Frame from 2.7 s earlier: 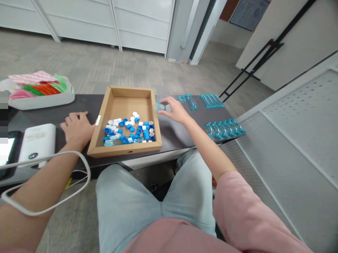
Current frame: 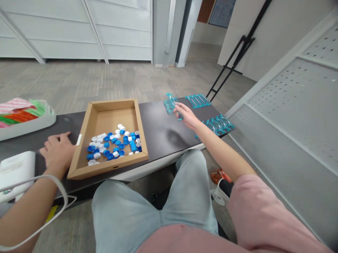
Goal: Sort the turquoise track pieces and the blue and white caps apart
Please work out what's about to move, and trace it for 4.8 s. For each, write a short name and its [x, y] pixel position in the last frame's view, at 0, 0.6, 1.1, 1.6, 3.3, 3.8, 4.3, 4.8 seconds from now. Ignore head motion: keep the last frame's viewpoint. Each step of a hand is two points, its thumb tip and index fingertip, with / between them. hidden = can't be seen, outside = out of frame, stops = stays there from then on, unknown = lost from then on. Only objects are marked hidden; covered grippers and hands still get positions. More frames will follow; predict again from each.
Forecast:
curved turquoise track piece: [172, 105] [191, 98] [182, 102] [179, 103] [185, 103] stops
left hand: [76, 138]/[67, 137] [70, 136]/[64, 136] [71, 136]/[66, 136] [72, 136]/[66, 136] [74, 137]/[67, 135] [87, 151]/[80, 143] [75, 148]/[74, 145] [76, 154]/[70, 144]
right hand: [172, 105]/[172, 105] [189, 103]/[190, 97] [182, 103]/[183, 100] [177, 107]/[175, 102] [156, 119]/[155, 108] [173, 180]/[171, 178] [176, 198]/[173, 193] [164, 152]/[156, 152]

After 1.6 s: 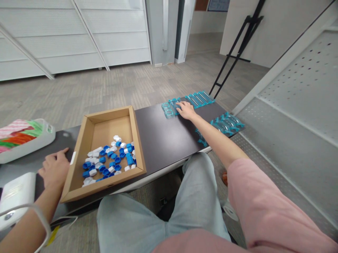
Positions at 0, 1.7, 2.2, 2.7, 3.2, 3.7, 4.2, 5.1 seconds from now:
left hand: [69, 153]/[66, 152] [72, 153]/[68, 150] [86, 166]/[81, 157] [71, 166]/[73, 161] [74, 171]/[69, 161] [124, 167]/[129, 159] [119, 164]/[121, 160] [112, 164]/[115, 159]
right hand: [177, 109]/[175, 104] [153, 126]/[152, 114] [177, 192]/[174, 190] [182, 210]/[179, 203] [163, 164]/[155, 162] [156, 139]/[154, 136] stops

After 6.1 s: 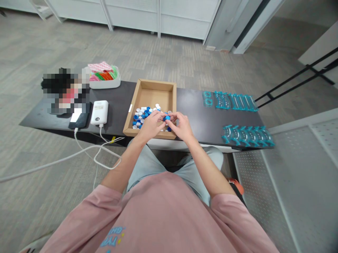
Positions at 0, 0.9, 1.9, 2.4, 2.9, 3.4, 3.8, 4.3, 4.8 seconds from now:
blue cap: [168, 118] [185, 118] [184, 118] [184, 118] [183, 113] [183, 104] stops
blue cap: hidden [164, 117] [189, 111] [189, 118] [186, 115] [186, 107] stops
blue cap: hidden hidden hidden hidden hidden hidden [166, 117] [179, 115] [191, 113]
left hand: [165, 122]/[167, 117] [163, 121]/[163, 113] [165, 124]/[165, 116] [164, 124]/[164, 119] [164, 124]/[164, 119] [163, 127]/[164, 125] [168, 120]/[167, 119] [173, 123]/[169, 124] [168, 123]/[167, 125]
right hand: [165, 121]/[165, 117] [184, 121]/[186, 119] [185, 114]/[185, 112] [187, 121]/[188, 119] [181, 115]/[181, 112] [183, 116]/[188, 108] [184, 122]/[185, 117] [165, 126]/[164, 122] [186, 114]/[188, 112]

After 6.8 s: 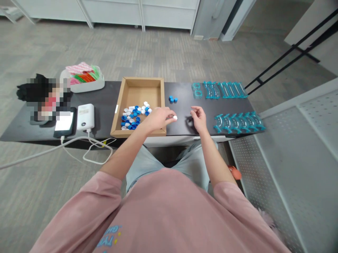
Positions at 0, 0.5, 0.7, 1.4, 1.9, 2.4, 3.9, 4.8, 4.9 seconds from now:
white cap: hidden hidden hidden hidden hidden hidden [146, 110] [180, 119] [183, 120]
left hand: [174, 119]/[174, 118] [174, 120]/[175, 120] [175, 120]/[176, 120] [165, 106]/[168, 105] [151, 115]/[152, 112] [148, 109]/[151, 105] [150, 111]/[152, 108] [181, 120]/[186, 119] [182, 121]/[186, 118]

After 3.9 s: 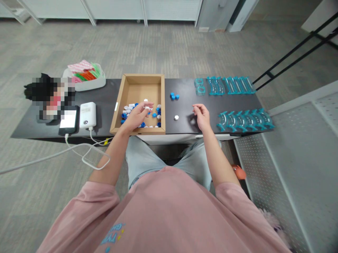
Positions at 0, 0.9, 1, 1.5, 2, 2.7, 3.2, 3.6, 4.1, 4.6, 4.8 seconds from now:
white cap: [147, 108] [181, 117] stops
blue cap: hidden [148, 112] [148, 112] [148, 112] [148, 111] [174, 96] [180, 100] [172, 95] stops
blue cap: hidden [150, 108] [150, 108] [150, 108] [150, 108] [150, 108] [150, 108] [150, 108] [149, 106] [153, 102] [172, 95]
left hand: [151, 108]/[153, 106] [183, 118]/[188, 116] [183, 119]/[188, 116] [112, 94]/[107, 91] [118, 105]/[118, 100] stops
right hand: [193, 104]/[193, 107] [192, 104]/[192, 107] [192, 105]/[192, 107] [191, 106]/[192, 108] [149, 114]/[148, 112] [173, 101]/[174, 100] [173, 103]/[177, 93] [170, 92]/[172, 85] [148, 106]/[147, 105] [151, 106]/[154, 103] [166, 100]/[175, 96]

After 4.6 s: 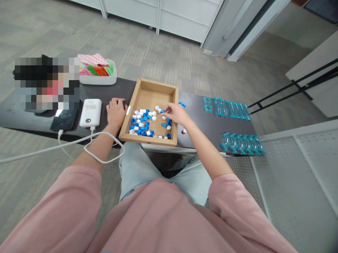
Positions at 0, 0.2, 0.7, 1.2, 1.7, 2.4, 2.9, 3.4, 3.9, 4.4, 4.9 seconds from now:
blue cap: [163, 111] [183, 108] [189, 113] [185, 106] [184, 106] [184, 106] hidden hidden hidden hidden hidden
blue cap: [164, 125] [164, 125] [164, 125] [164, 125] [162, 121] [190, 110] [185, 107] [185, 106] [185, 106] [185, 106] hidden
blue cap: hidden hidden [169, 121] [169, 121] [169, 121] [169, 121] [169, 121] [178, 114] [187, 106] [188, 108] [183, 107]
right hand: [161, 114]/[164, 112] [178, 112]/[186, 110] [184, 115]/[191, 109] [181, 109]/[183, 104] [162, 123]/[159, 124] [187, 109]/[191, 108] [181, 109]/[182, 106] [167, 121]/[165, 121] [183, 107]/[183, 107] [183, 109]/[185, 106] [183, 114]/[188, 102]

